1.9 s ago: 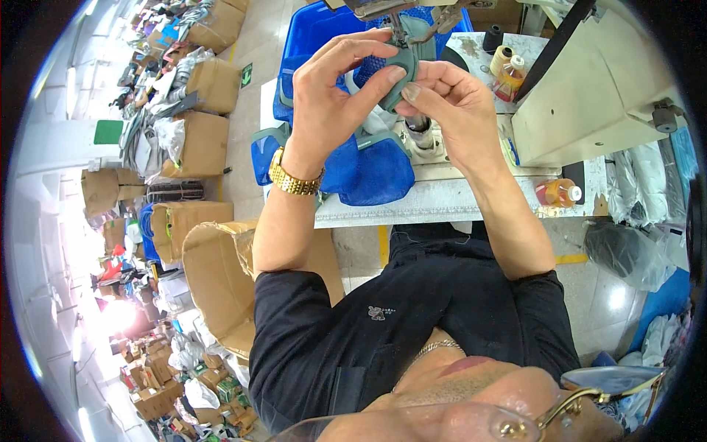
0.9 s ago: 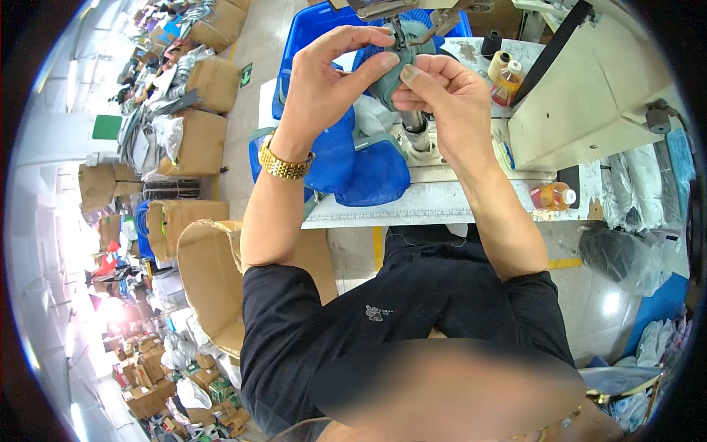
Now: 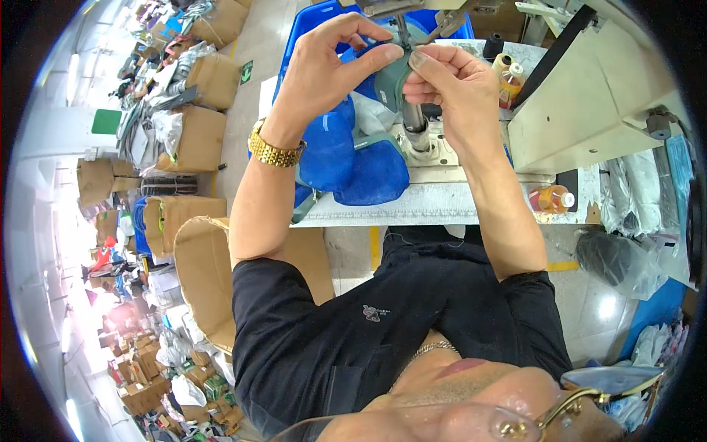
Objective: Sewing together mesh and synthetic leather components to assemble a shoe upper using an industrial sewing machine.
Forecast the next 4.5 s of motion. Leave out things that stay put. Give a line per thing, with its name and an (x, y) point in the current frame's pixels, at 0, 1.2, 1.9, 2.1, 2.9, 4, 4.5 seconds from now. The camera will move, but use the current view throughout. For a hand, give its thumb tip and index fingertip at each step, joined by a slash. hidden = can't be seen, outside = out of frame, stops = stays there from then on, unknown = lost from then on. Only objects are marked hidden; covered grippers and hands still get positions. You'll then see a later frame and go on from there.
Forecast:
blue mesh piece with gray-green leather trim: (387, 66) (378, 98) (381, 116) (378, 99) (377, 93) (370, 81) (369, 84)
left hand: (397, 58)/(387, 42) (398, 58)/(385, 46) (396, 71)/(389, 47) (400, 87)/(396, 58) (399, 88)/(396, 55) (396, 77)/(394, 38) (396, 90)/(393, 40)
right hand: (418, 57)/(414, 54) (401, 119)/(401, 98) (404, 124)/(403, 79) (406, 116)/(403, 74) (410, 95)/(403, 68) (416, 77)/(406, 67) (410, 98)/(397, 94)

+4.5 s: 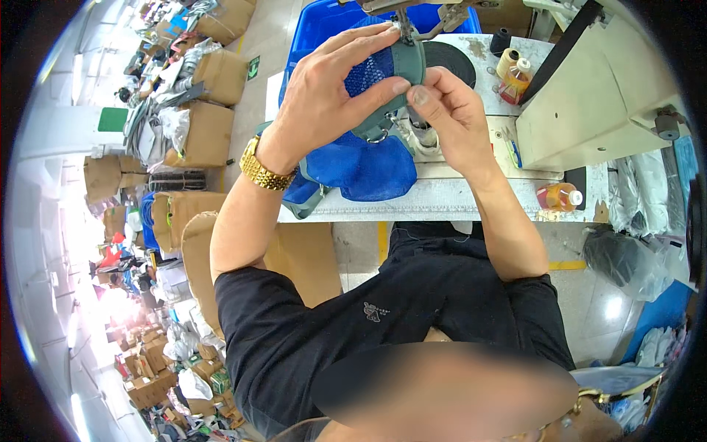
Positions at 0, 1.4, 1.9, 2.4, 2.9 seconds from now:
blue mesh piece with gray-green leather trim: (373, 80) (373, 113) (378, 116) (393, 122) (425, 126)
left hand: (400, 85)/(397, 35) (400, 69)/(393, 29) (394, 55)/(393, 30) (392, 44)/(400, 24) (404, 68)/(394, 27)
right hand: (414, 94)/(402, 89) (402, 83)/(403, 89) (403, 70)/(406, 80) (410, 62)/(420, 70) (438, 52)/(432, 49)

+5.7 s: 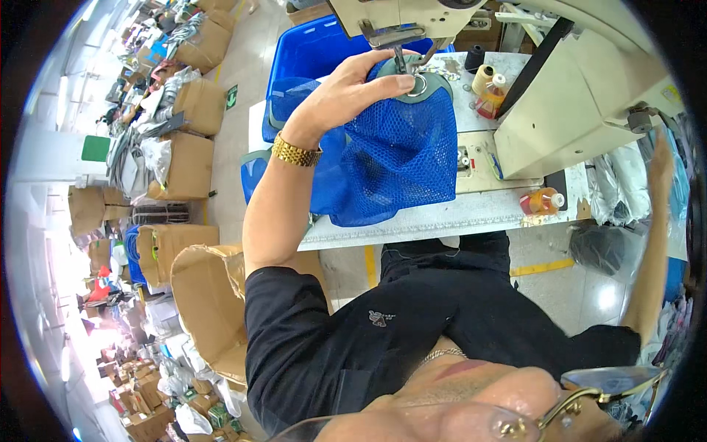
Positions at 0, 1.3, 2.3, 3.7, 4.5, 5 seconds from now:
blue mesh piece with gray-green leather trim: (400, 138) (392, 134) (378, 122) (373, 116) (380, 98) (383, 87)
left hand: (412, 79)/(417, 56) (399, 103)/(370, 105) (377, 82)/(362, 63) (387, 63)/(382, 43) (389, 99)/(377, 78) (390, 97)/(378, 69)

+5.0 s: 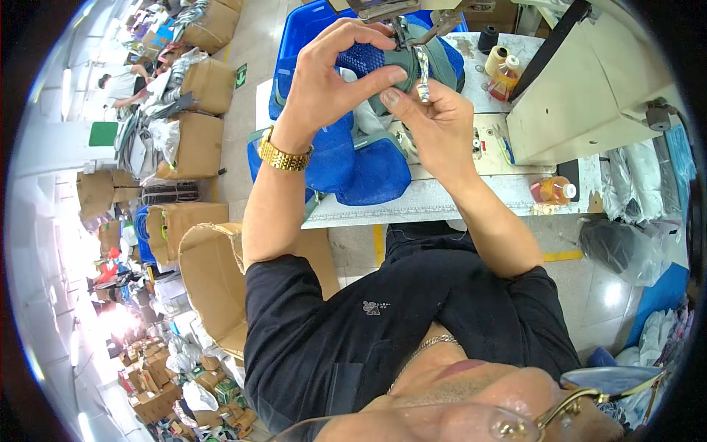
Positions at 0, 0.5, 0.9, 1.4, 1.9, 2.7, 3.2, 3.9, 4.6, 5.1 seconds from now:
blue mesh piece with gray-green leather trim: (392, 64) (381, 63) (381, 62) (368, 76) (364, 94) (355, 111) (347, 95) (342, 83) (351, 80) (356, 110)
left hand: (399, 74)/(388, 46) (396, 62)/(381, 43) (398, 60)/(378, 43) (392, 59)/(375, 37) (386, 78)/(391, 53) (399, 92)/(396, 51) (395, 103)/(397, 62) (397, 108)/(402, 65) (396, 88)/(386, 44) (397, 94)/(383, 45)
right hand: (386, 98)/(386, 98) (384, 86)/(390, 100) (390, 76)/(395, 97) (388, 97)/(395, 106) (390, 111)/(394, 92) (411, 119)/(400, 87) (412, 112)/(399, 92) (422, 105)/(402, 90) (420, 80)/(401, 77) (409, 103)/(394, 110)

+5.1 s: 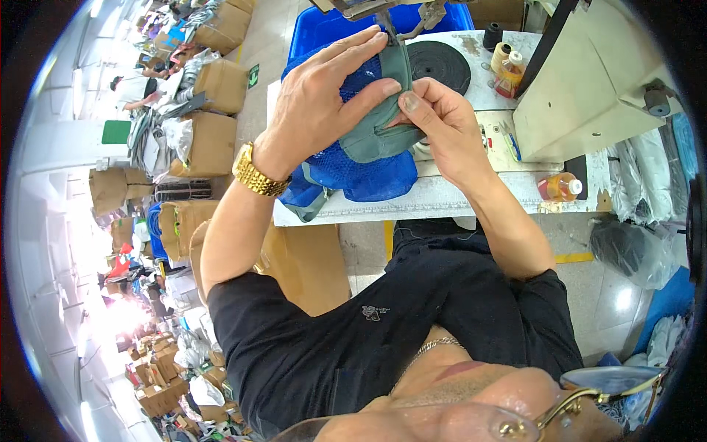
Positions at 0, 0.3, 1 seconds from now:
left hand: (394, 89)/(380, 42) (392, 79)/(381, 33) (393, 61)/(382, 32)
right hand: (406, 97)/(393, 105) (400, 87)/(394, 96) (400, 68)/(396, 77)

